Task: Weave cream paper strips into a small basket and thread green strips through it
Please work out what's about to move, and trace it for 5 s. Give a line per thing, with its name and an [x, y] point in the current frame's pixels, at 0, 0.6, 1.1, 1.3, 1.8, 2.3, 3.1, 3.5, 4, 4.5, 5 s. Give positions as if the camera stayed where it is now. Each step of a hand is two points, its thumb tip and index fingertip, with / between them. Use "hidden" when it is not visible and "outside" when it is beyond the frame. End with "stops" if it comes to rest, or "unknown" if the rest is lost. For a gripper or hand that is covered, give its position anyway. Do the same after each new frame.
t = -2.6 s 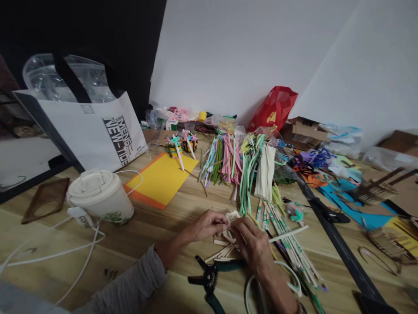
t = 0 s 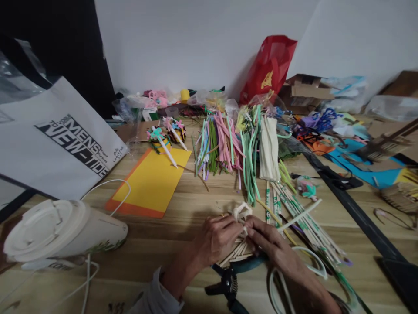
long cream strip: [244, 229] [243, 230] [242, 229] [244, 227] [246, 231] [242, 229] [241, 233] [242, 230] [246, 228] [246, 215] [233, 195]
left hand: [239, 231]/[243, 234] [246, 234]/[240, 240] [237, 233]/[239, 237] [238, 230]/[242, 234] [243, 230]/[243, 238] [242, 228]/[244, 232] [243, 231]/[241, 241] [246, 237]/[241, 241] [240, 240]/[244, 242] [230, 214]/[226, 212] [208, 197]/[208, 195]
right hand: [247, 229]/[248, 241] [250, 235]/[243, 233] [247, 234]/[246, 239] [248, 231]/[251, 237] [253, 235]/[246, 236] [249, 236]/[243, 236] [248, 235]/[246, 239] [246, 234]/[246, 238] [248, 232]/[251, 239] [259, 227]/[252, 234] [271, 216]/[262, 219]

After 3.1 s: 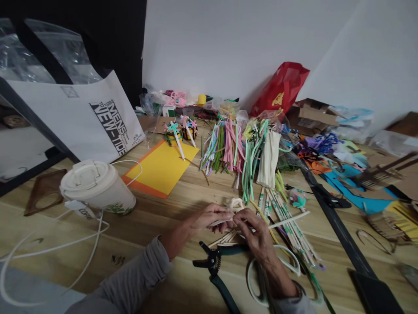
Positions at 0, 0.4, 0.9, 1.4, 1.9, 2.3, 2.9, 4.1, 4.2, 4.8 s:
long cream strip: [231, 219] [233, 218] [236, 219] [238, 205] [230, 188] [232, 190] [200, 207] [186, 218] stops
short cream strip: [280, 223] [280, 223] [280, 223] [280, 223] [280, 223] [280, 223] [280, 223] [292, 232] [292, 233] [283, 238]
left hand: [233, 217]/[230, 227] [234, 222]/[230, 227] [229, 227]/[232, 231] [224, 201]/[221, 202] [209, 186]/[209, 185] [210, 182]/[217, 184] [234, 218]/[236, 223] [237, 215]/[236, 218] [238, 216]/[237, 217] [239, 218]/[236, 223]
right hand: [237, 221]/[234, 225] [235, 220]/[235, 226] [237, 220]/[239, 229] [247, 215]/[241, 222] [258, 209]/[251, 213] [275, 207]/[274, 215] [249, 223]/[247, 228] [249, 222]/[249, 227] [247, 221]/[247, 226] [240, 219]/[236, 220]

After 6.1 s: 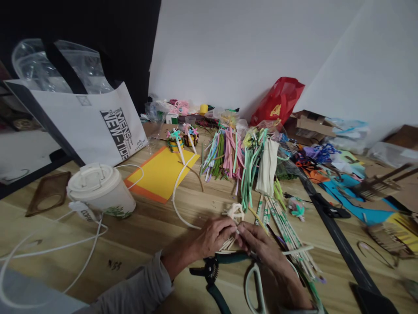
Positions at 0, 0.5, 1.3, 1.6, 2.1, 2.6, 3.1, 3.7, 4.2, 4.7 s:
short cream strip: [284, 253] [286, 256] [283, 254] [283, 257] [283, 256] [278, 249] [285, 256] [287, 260] [286, 261] [276, 245]
left hand: [235, 228]/[234, 238] [232, 236]/[233, 238] [235, 227]/[234, 227] [233, 233]/[239, 233] [232, 231]/[235, 235] [234, 233]/[230, 234] [233, 228]/[232, 232] [228, 232]/[230, 235] [231, 230]/[231, 234] [234, 231]/[231, 235]

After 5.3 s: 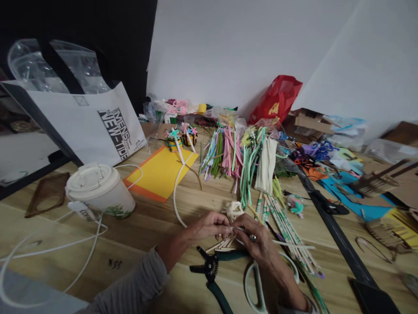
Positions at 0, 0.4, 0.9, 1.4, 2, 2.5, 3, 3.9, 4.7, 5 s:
long cream strip: [180, 220] [179, 222] [177, 219] [176, 220] [174, 222] [176, 201] [199, 188] [222, 207] [236, 191] [244, 207]
short cream strip: [277, 242] [273, 240] [274, 240] [274, 240] [263, 215] [277, 208] [314, 218] [325, 255] [332, 246] [339, 260]
left hand: [234, 233]/[229, 235] [233, 228]/[228, 234] [233, 228]/[230, 229] [229, 225]/[230, 231] [223, 207]/[221, 212] [207, 201]/[210, 201] [186, 184]/[192, 182] [201, 200]/[206, 199] [204, 197]/[206, 197] [210, 208]/[211, 212]
right hand: [235, 230]/[230, 233] [236, 230]/[229, 232] [239, 229]/[230, 225] [238, 228]/[230, 227] [259, 219]/[253, 211] [303, 216]/[300, 214] [316, 221]/[321, 215] [252, 223]/[248, 226] [276, 218]/[272, 213] [268, 218]/[266, 199]

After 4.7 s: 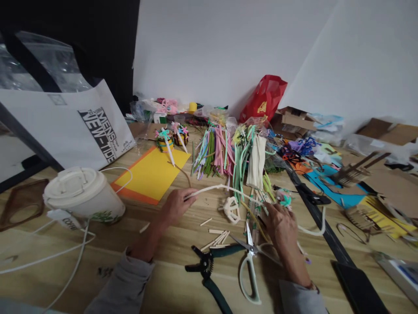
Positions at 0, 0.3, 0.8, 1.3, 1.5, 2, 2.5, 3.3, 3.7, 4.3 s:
long cream strip: [229, 188] [237, 204] [226, 212] [244, 198] [246, 199] [244, 200] [247, 203] [222, 221] [220, 219] [248, 213]
short cream strip: [317, 234] [323, 246] [329, 257] [330, 256] [330, 256] [330, 254] [325, 252] [316, 248] [323, 253] [324, 250]
left hand: [197, 197]/[199, 196] [204, 207]/[205, 211] [214, 215]/[214, 216] [218, 225]/[216, 232] [217, 227]/[216, 230] [216, 225]/[210, 227] [217, 230]/[214, 231] [216, 231]/[215, 228] [217, 224]/[213, 220] [221, 219]/[215, 219]
right hand: [267, 212]/[264, 207] [260, 212]/[257, 195] [236, 221]/[227, 214] [263, 206]/[260, 203] [263, 206]/[260, 203] [264, 205]/[262, 202] [225, 228]/[216, 226] [231, 226]/[222, 224] [227, 226]/[220, 225] [223, 225]/[221, 228]

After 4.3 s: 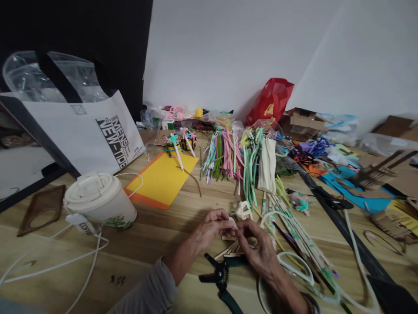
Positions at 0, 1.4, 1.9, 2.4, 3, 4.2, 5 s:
long cream strip: [265, 217] [285, 242] [282, 242] [285, 245] [291, 249] [287, 244] [288, 244]
short cream strip: [359, 260] [400, 248] [392, 246] [393, 245] [393, 245] [398, 246] [401, 249]
left hand: [236, 224]/[229, 224] [236, 224]/[232, 229] [238, 224]/[234, 229] [239, 226]/[237, 230] [240, 230]/[240, 238] [242, 226]/[238, 228] [236, 227]/[239, 235]

